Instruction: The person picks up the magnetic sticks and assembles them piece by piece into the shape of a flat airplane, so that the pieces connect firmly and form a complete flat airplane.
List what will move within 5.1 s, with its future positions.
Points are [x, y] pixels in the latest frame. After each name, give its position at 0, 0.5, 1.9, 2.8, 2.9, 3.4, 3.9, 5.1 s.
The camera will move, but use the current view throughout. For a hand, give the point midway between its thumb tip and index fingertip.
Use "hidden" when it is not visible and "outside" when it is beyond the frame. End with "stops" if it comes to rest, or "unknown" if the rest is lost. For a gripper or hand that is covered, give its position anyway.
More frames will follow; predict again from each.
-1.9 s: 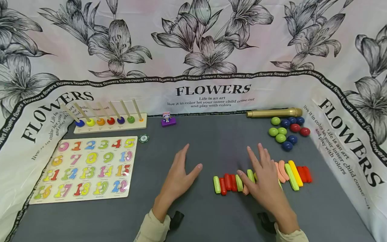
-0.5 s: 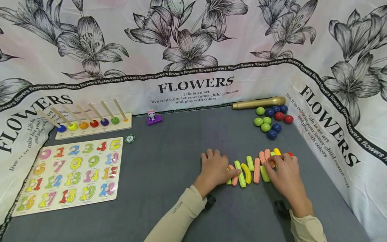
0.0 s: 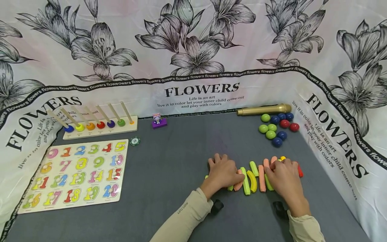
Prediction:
pink curved magnetic stick: [239, 182] [233, 165] [179, 164] [165, 178] [164, 173] [160, 160] [157, 164] [151, 172]
pink curved magnetic stick: [267, 165] [268, 160] [191, 159] [178, 161] [177, 157] [172, 145] [160, 145] [151, 152]
left hand: [238, 177] [234, 164] [186, 158] [177, 161] [175, 158] [170, 146] [158, 152] [151, 160]
right hand: [270, 171] [271, 164] [198, 157] [186, 157] [192, 156] [228, 155] [252, 158] [280, 160]

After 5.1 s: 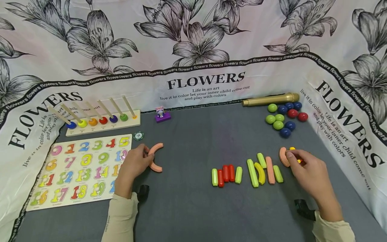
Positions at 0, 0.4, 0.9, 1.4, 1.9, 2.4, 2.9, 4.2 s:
short red magnetic stick: [232, 173] [232, 173] [232, 173] [232, 173] [232, 173] [230, 171] [226, 158] [165, 144]
right hand: [289, 153] [301, 152] [289, 155] [245, 162] [233, 172] [230, 171] [226, 155] [168, 146]

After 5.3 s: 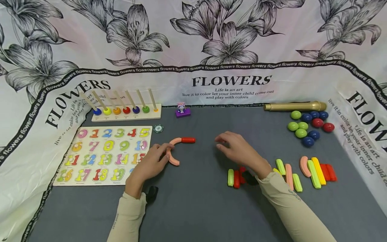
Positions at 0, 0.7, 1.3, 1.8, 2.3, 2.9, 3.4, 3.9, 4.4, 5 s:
short red magnetic stick: [236, 179] [237, 178] [222, 165] [196, 159] [185, 163] stops
left hand: [175, 151] [179, 160] stops
right hand: [218, 144] [236, 179] [222, 168] [196, 162] [185, 164] [186, 164] [208, 161] [245, 163] [267, 167] [294, 153]

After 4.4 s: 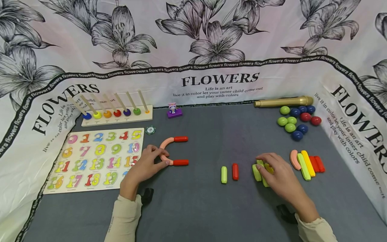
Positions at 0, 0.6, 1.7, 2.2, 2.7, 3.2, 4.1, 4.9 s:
green magnetic ball: [290, 128] [290, 128] [280, 127] [232, 134] [201, 138] [191, 136] stops
left hand: [173, 159] [174, 159] [172, 156] [183, 140] [184, 139] [184, 139] [185, 140] [187, 163]
right hand: [258, 162] [283, 148] [279, 126] [233, 134] [200, 139] [188, 137] [192, 139] [250, 135]

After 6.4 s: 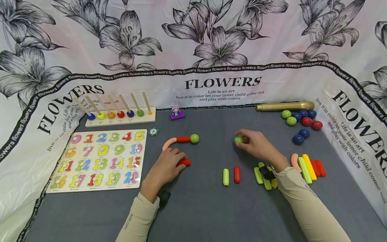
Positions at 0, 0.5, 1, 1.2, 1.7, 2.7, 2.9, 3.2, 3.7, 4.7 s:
short red magnetic stick: [237, 175] [237, 175] [237, 175] [237, 175] [237, 175] [237, 175] [237, 175] [237, 175] [237, 173] [213, 158]
green magnetic ball: [239, 141] [205, 156] [196, 159] stops
left hand: [189, 163] [189, 161] [189, 161] [189, 161] [189, 162] [188, 146] [190, 146] [190, 142] [192, 140] [194, 159]
right hand: [238, 140] [205, 157] [195, 160] [195, 161] [198, 159] [281, 138] [277, 145] [259, 156] [236, 171] [216, 158]

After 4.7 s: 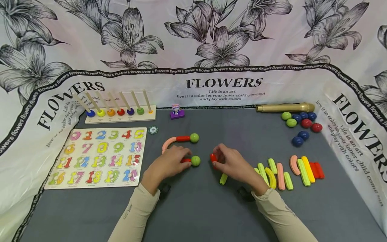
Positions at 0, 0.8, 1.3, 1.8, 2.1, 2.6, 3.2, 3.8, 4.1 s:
short red magnetic stick: [213, 158] [198, 173] stops
short red magnetic stick: [319, 170] [319, 170] [319, 170] [319, 170] [319, 169] [319, 168] [324, 166] [285, 146] [240, 143]
left hand: [194, 159] [194, 161] [195, 161] [194, 161] [194, 162] [195, 161] [196, 160] [190, 138] [191, 139]
right hand: [216, 158] [202, 172] [211, 170] [274, 161] [308, 162] [325, 164] [327, 163] [286, 142] [240, 137]

